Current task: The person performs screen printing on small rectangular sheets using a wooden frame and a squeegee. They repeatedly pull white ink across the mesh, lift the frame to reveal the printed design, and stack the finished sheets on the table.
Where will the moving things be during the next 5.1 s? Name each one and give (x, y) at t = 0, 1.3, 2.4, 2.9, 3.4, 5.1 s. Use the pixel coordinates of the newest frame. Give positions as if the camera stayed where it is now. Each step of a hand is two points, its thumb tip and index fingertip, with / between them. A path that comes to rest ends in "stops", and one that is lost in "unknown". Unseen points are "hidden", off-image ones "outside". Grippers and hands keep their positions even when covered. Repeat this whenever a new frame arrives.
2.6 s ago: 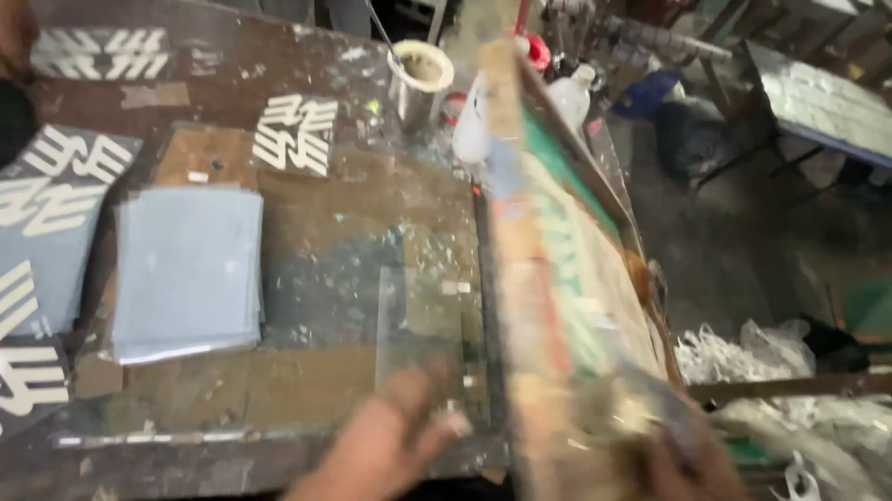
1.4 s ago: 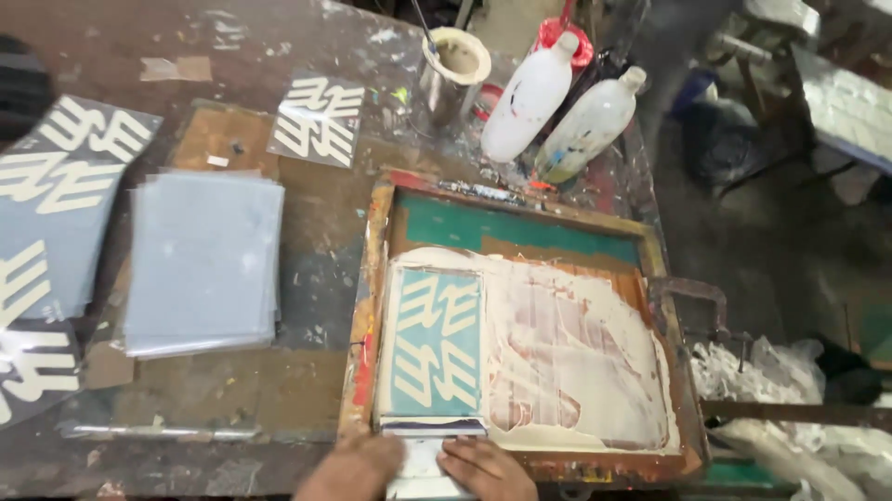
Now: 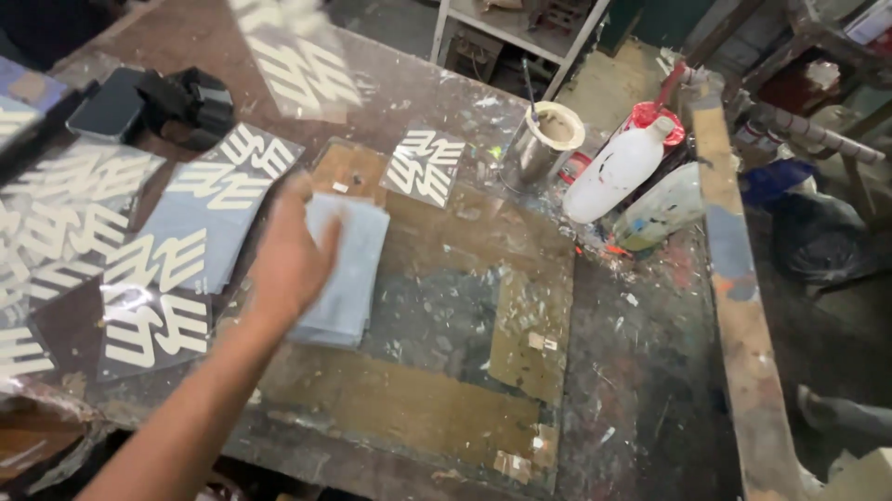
wooden screen printing frame: hidden (731, 369) (752, 395) (679, 354) (568, 372) (578, 345)
metal squeegee: hidden outside outside outside (677, 457) (573, 400)
left hand: (341, 226)/(311, 194) (564, 425)/(551, 366) (545, 494)/(551, 434) (527, 479)/(532, 415) (422, 354)/(420, 332) unknown

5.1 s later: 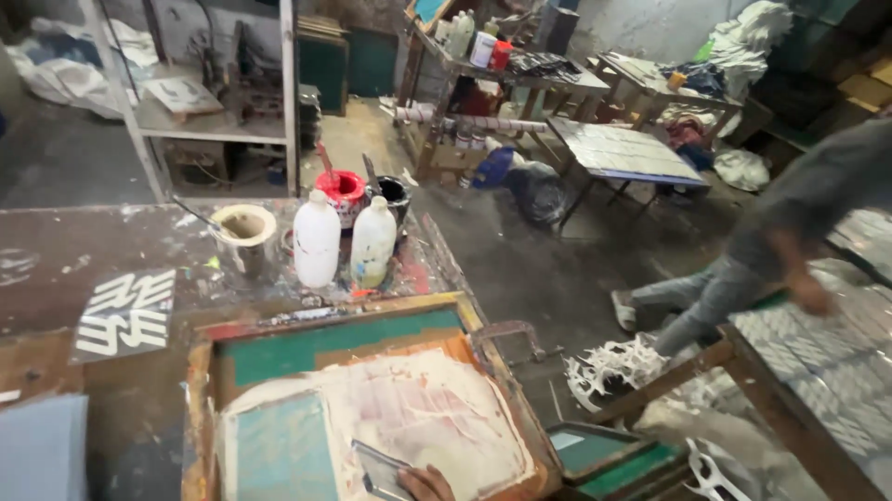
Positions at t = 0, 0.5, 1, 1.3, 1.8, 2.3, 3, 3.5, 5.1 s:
wooden screen printing frame: (365, 417) (351, 426) (372, 450) (392, 379) (454, 332) (345, 442) (337, 443) (337, 443) hidden
metal squeegee: (383, 470) (368, 482) (392, 487) (478, 470) (540, 427) outside (259, 474) outside hidden
clear plastic sheet: outside outside outside outside outside hidden hidden hidden (57, 324)
right hand: (403, 492)/(400, 474) (400, 499)/(395, 484) outside (468, 490)/(481, 459) (489, 490)/(500, 463) outside (301, 496)/(274, 480) outside unknown

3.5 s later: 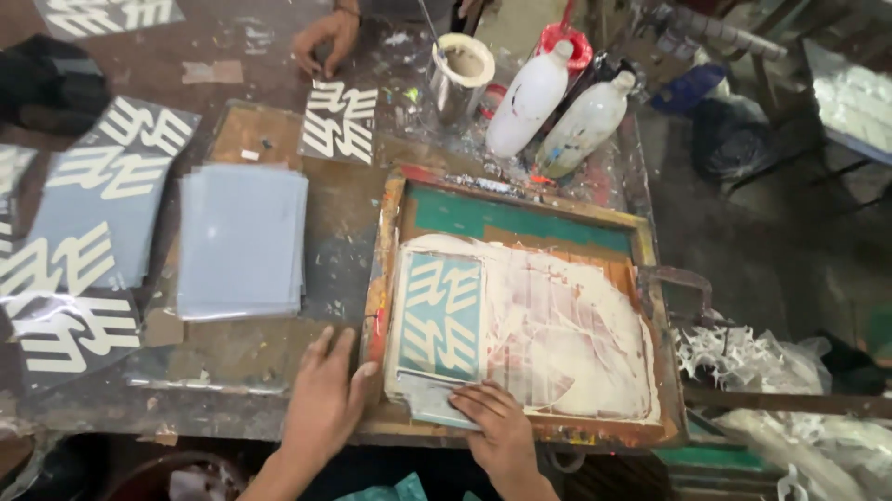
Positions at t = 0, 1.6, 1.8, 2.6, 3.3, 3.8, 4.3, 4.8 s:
wooden screen printing frame: (519, 309) hidden hidden (652, 256) (688, 242) (637, 264) (587, 286) (545, 305)
metal squeegee: (440, 399) hidden hidden (747, 379) (773, 373) (695, 370) (624, 368) (567, 366)
clear plastic sheet: hidden (439, 83) (422, 65) (422, 65) (422, 65) (422, 65) (422, 65) hidden
clear plastic sheet: hidden hidden hidden (367, 230) (414, 266) (461, 285) (468, 314) hidden
left hand: (377, 377)/(364, 338) (361, 192)/(337, 186) (320, 263)/(295, 234) (293, 227)/(291, 213) (372, 249)/(361, 234) (446, 301)/(434, 261) (493, 451)/(485, 380) (397, 323)/(401, 294)

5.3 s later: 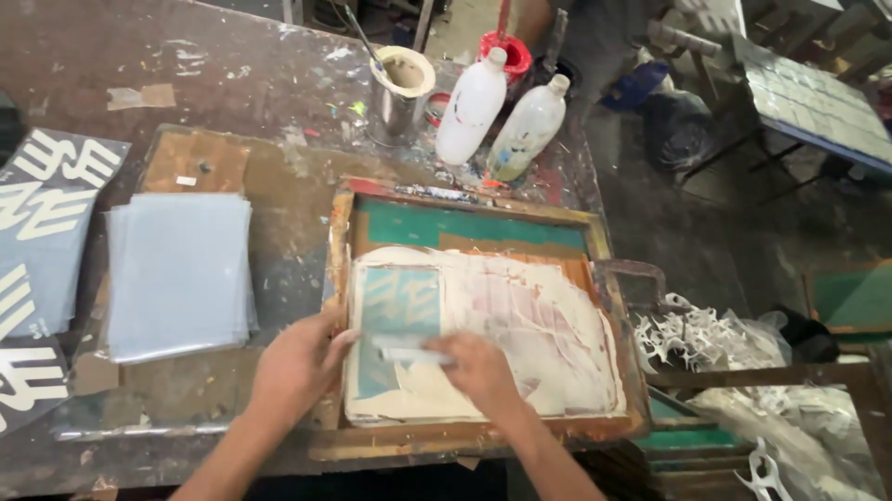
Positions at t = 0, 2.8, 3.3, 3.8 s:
clear plastic sheet: hidden (395, 289) (401, 288) (401, 325)
left hand: (360, 339)/(344, 315) (379, 321)/(370, 293) (449, 361)/(435, 305) (426, 410)/(425, 349)

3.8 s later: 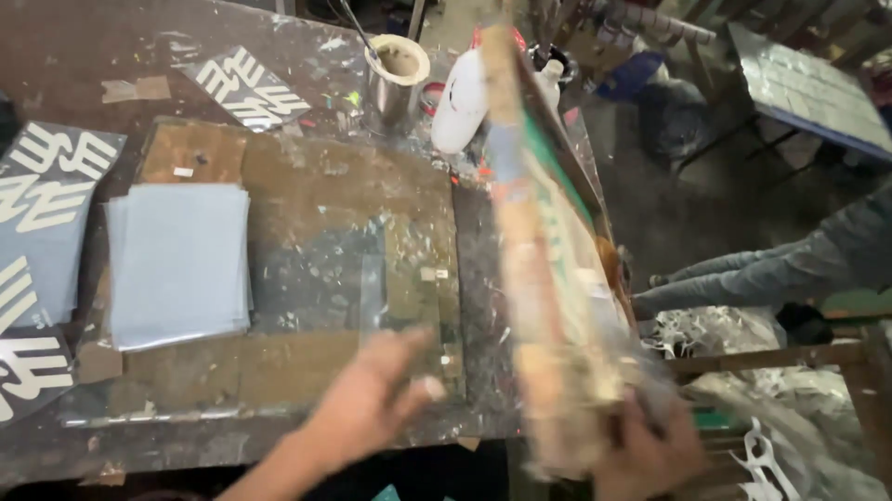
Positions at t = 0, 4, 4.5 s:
wooden screen printing frame: hidden (574, 249) (480, 301)
metal squeegee: hidden (684, 347) (441, 401)
left hand: (428, 401)/(426, 341) (451, 418)/(441, 358) (340, 335)/(320, 321)

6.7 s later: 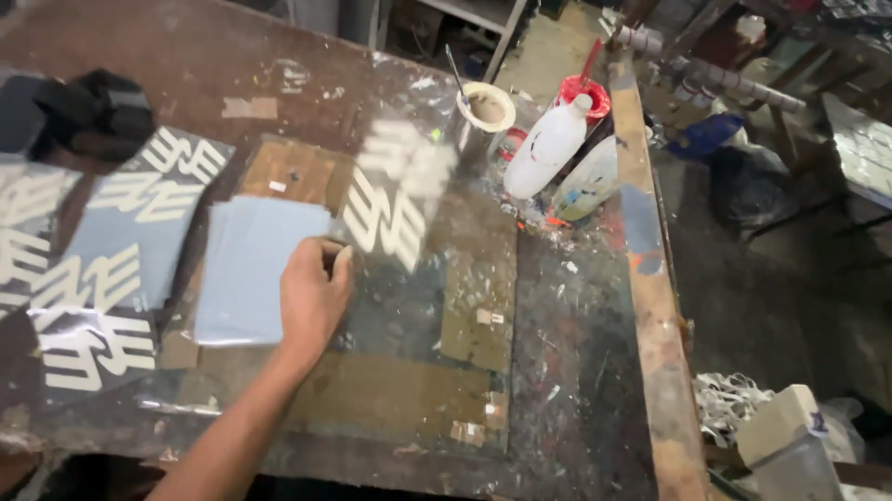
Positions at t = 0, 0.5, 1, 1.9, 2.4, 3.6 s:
wooden screen printing frame: hidden hidden (655, 320) (537, 348) (522, 373) (593, 333)
metal squeegee: hidden hidden (808, 498) (487, 446) (449, 329) (654, 423)
clear plastic sheet: (394, 192) (363, 150) (363, 150) hidden hidden hidden
clear plastic sheet: hidden (420, 302) (460, 347) hidden hidden hidden
left hand: (349, 261)/(334, 266) (391, 318)/(382, 293) (448, 370)/(438, 327) (392, 366)/(384, 347) (433, 359)/(434, 330) (517, 422)/(520, 414)

